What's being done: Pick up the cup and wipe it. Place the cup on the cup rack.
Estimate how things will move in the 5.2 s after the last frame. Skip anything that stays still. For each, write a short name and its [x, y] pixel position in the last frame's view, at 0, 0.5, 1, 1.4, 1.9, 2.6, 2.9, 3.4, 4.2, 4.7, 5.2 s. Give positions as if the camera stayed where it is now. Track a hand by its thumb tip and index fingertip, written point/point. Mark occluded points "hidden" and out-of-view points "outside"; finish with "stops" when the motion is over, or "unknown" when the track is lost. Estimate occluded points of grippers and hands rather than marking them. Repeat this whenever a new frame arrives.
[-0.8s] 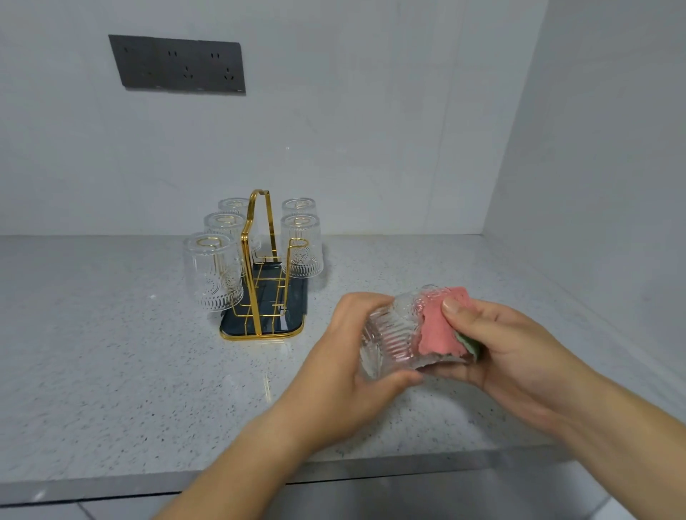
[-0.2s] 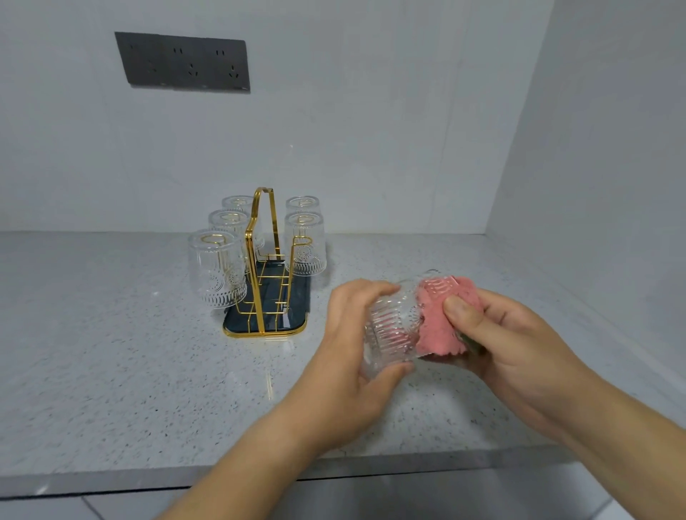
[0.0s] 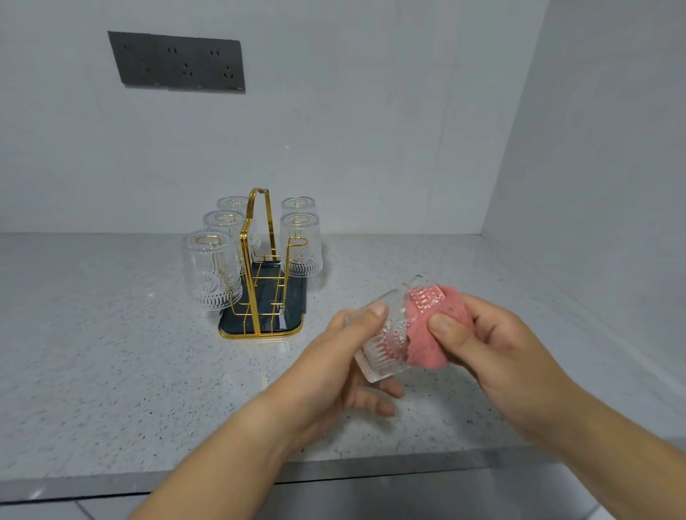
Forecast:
clear ribbed glass cup: [394, 329] [393, 333] [402, 338] [355, 311] [379, 300] [359, 290] [351, 315] [347, 322] [357, 232] [311, 223] [299, 247]
pink and green cloth: [435, 325] [438, 330] [436, 333] [468, 288] [428, 293] [400, 348] [444, 300] [443, 366] [427, 368] stops
left hand: [389, 309]/[388, 317] [389, 314]/[381, 297] [411, 381]/[400, 307] [368, 319]/[363, 304] [424, 330]/[389, 282] [402, 324]/[368, 292] [398, 345]/[353, 301] [385, 352]/[347, 303] [320, 267]/[285, 230] [250, 184]/[269, 194] [264, 214]/[276, 213]
right hand: [434, 318]/[406, 313] [429, 311]/[405, 319] [432, 313]/[401, 327] [481, 270]/[448, 272] [430, 281]/[394, 269] [397, 315]/[362, 303] [439, 305]/[420, 303] [432, 347]/[428, 339] [380, 216]/[365, 220] [302, 207]/[326, 173] [275, 241]/[301, 201]

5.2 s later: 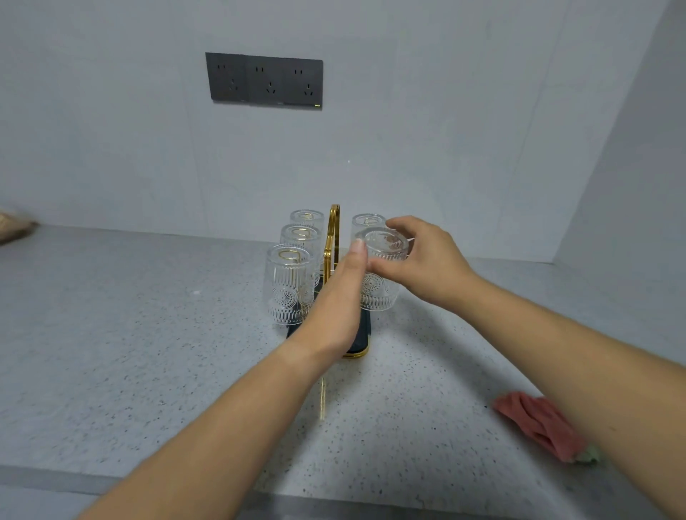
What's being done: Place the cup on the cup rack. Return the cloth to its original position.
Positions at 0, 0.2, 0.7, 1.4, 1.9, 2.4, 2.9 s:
clear ribbed glass cup: [379, 269] [377, 280] [374, 287] [372, 289] [372, 289] [372, 289] hidden
pink and green cloth: [544, 426] [544, 426] [544, 426] [544, 426] [594, 436] outside outside
left hand: [355, 235]/[359, 232] [357, 251]/[360, 247] [353, 256]/[356, 254] [456, 372]/[452, 383] [543, 414]/[513, 420] [662, 401]/[651, 394] outside
right hand: [360, 262]/[384, 222] [356, 273]/[381, 230] [355, 279]/[380, 235] [485, 333]/[485, 333] [549, 443]/[551, 428] outside outside

